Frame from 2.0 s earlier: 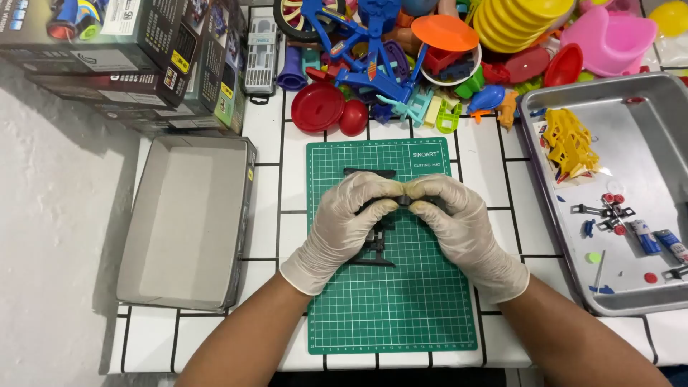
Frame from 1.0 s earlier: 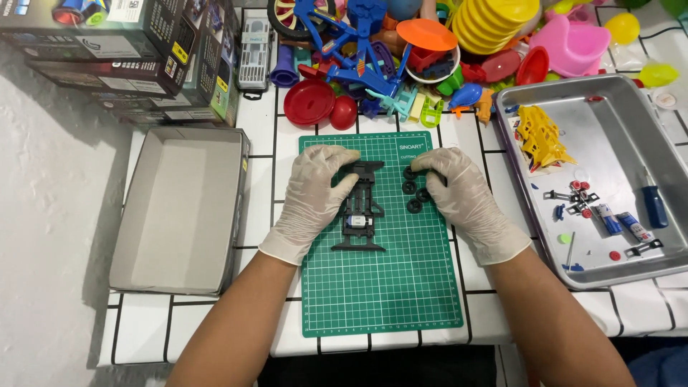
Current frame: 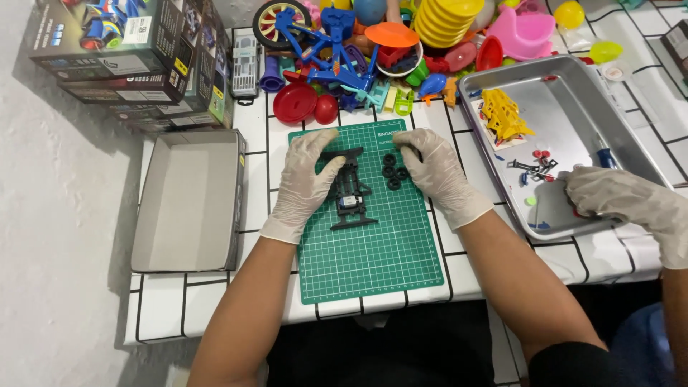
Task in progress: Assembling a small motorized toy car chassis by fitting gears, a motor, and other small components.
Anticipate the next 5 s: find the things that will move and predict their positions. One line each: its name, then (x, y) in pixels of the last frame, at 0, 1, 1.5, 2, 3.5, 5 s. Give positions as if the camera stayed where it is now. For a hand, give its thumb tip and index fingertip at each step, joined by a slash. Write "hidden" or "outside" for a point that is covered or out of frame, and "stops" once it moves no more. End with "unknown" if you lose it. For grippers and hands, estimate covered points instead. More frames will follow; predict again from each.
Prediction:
left hand: (346, 158)/(336, 131) (350, 182)/(311, 116) (345, 168)/(325, 114) (344, 160)/(346, 133) (348, 147)/(346, 135) (384, 160)/(390, 148)
right hand: (402, 148)/(391, 141) (564, 179)/(556, 167) (549, 180)/(547, 178) (562, 175)/(562, 182) (396, 151)/(393, 144) (406, 148)/(406, 150)

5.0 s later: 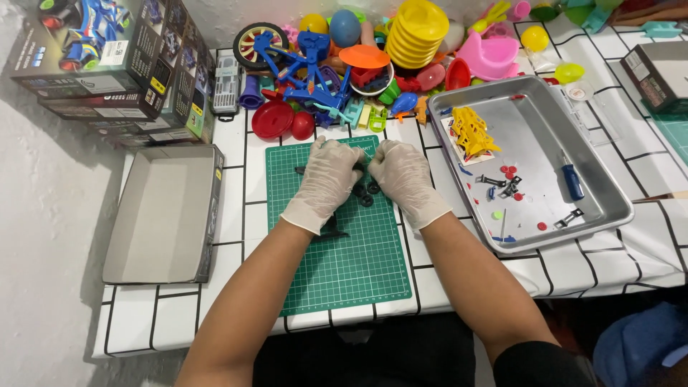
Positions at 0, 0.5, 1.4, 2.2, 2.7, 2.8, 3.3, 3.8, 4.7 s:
small black wheel: (359, 167) (317, 143) (326, 147) (328, 148) (333, 149) (333, 149) (338, 150) (313, 140) (331, 136)
thin metal axle: hidden (340, 139) (335, 155) (336, 155) (338, 155) (339, 155) (345, 157) (327, 148) (348, 141)
left hand: (356, 174)/(361, 162) (312, 140)/(317, 131) (324, 148)/(326, 146) (327, 150)/(326, 147) (330, 152)/(329, 148) (332, 151)/(330, 148) (335, 152)/(336, 150) (315, 145)/(311, 137) (312, 146)/(310, 131)
right hand: (377, 162)/(378, 164) (360, 152)/(351, 137) (349, 164)/(341, 160) (350, 162)/(341, 160) (351, 165)/(343, 160) (352, 164)/(343, 160) (352, 167)/(339, 166) (339, 168)/(342, 149) (362, 145)/(361, 142)

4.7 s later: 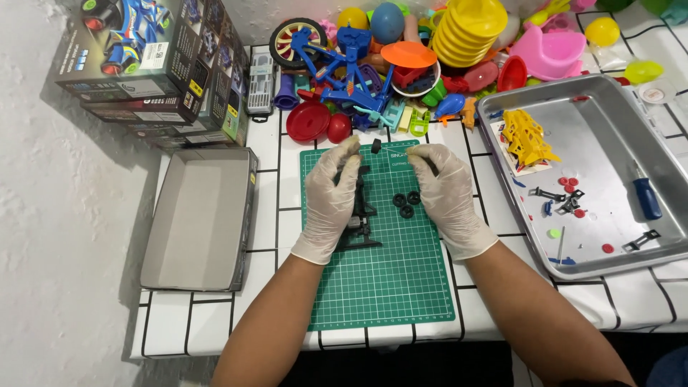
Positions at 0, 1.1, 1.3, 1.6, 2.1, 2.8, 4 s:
small black wheel: (376, 146) (373, 189) (378, 163) (385, 152) (384, 190) stops
thin metal axle: (396, 152) (393, 180) (398, 166) (401, 161) (400, 182) stops
left hand: (357, 157)/(356, 141) (290, 155)/(266, 123) (289, 153)/(266, 124) (292, 153)/(272, 123) (294, 155)/(288, 125) (350, 158)/(353, 135) (412, 225)/(405, 205)
right hand: (410, 156)/(409, 153) (402, 180)/(404, 172) (409, 171)/(410, 171) (408, 170)/(409, 166) (408, 184)/(404, 167) (405, 175)/(411, 172) (552, 241)/(563, 264)

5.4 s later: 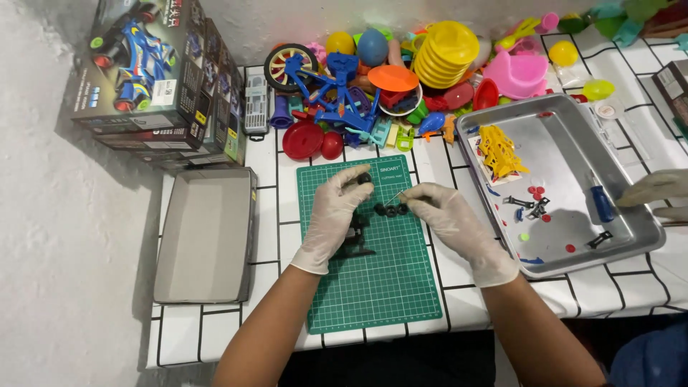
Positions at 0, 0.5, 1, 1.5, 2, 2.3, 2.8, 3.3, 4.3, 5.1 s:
small black wheel: (364, 178) (359, 185) (362, 187) (366, 189) (370, 191) (362, 184) (375, 187) (381, 200) stops
thin metal axle: (396, 197) (368, 190) (371, 195) (374, 197) (376, 198) (376, 190) (390, 180) (392, 187) stops
left hand: (374, 187)/(366, 166) (357, 185)/(362, 176) (363, 187)/(363, 183) (364, 190)/(364, 185) (369, 193)/(369, 191) (362, 187)/(359, 180) (384, 190)/(384, 177) (356, 213)/(321, 178) (271, 278)/(253, 210) (338, 231)/(297, 161)
right hand: (404, 203)/(399, 195) (375, 196)/(370, 190) (379, 197)/(375, 195) (381, 200)/(378, 196) (383, 199)/(378, 198) (379, 192)/(379, 181) (419, 175)/(417, 165) (420, 176)/(406, 173) (417, 178)/(404, 174) (407, 180)/(450, 144)

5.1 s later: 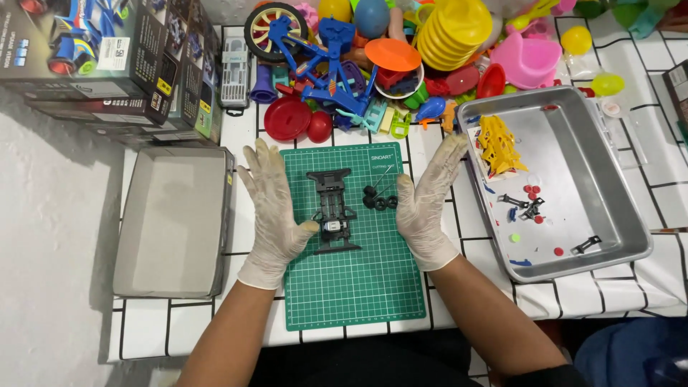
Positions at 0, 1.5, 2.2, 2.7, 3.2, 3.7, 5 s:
black plastic chassis clip: (512, 201) (512, 201) (517, 201) (518, 194) (390, 178) (325, 193) (324, 197)
left hand: (321, 233)/(277, 148) (279, 196)/(270, 195) (273, 197)/(267, 174) (279, 199)/(277, 175) (304, 192)/(296, 183) (316, 199)/(310, 190) (314, 198)/(319, 190)
right hand: (401, 177)/(450, 138) (533, 165)/(529, 161) (529, 212)/(525, 199) (530, 196)/(531, 202) (388, 188)/(398, 166) (328, 200)/(335, 190) (332, 203)/(331, 202)

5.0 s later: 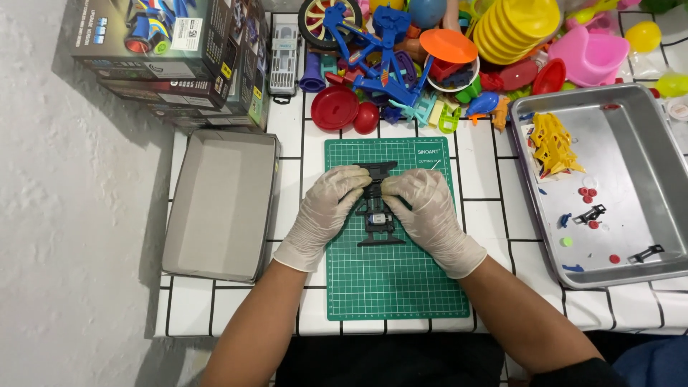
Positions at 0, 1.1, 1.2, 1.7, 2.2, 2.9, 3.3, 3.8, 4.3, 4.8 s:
left hand: (366, 188)/(371, 180) (375, 193)/(375, 189) (375, 193)/(375, 189) (375, 192)/(376, 187) (379, 194)/(379, 185) (378, 191)/(382, 177) (376, 188)/(379, 180) (360, 177)/(366, 166) (359, 183)/(363, 168) (366, 187)/(369, 174)
right hand: (385, 194)/(384, 193) (391, 200)/(386, 192) (393, 201)/(388, 195) (397, 199)/(389, 192) (397, 198)/(393, 183) (397, 197)/(394, 186) (403, 192)/(393, 183) (438, 165)/(429, 160) (425, 172)/(418, 166) (376, 200)/(380, 197)

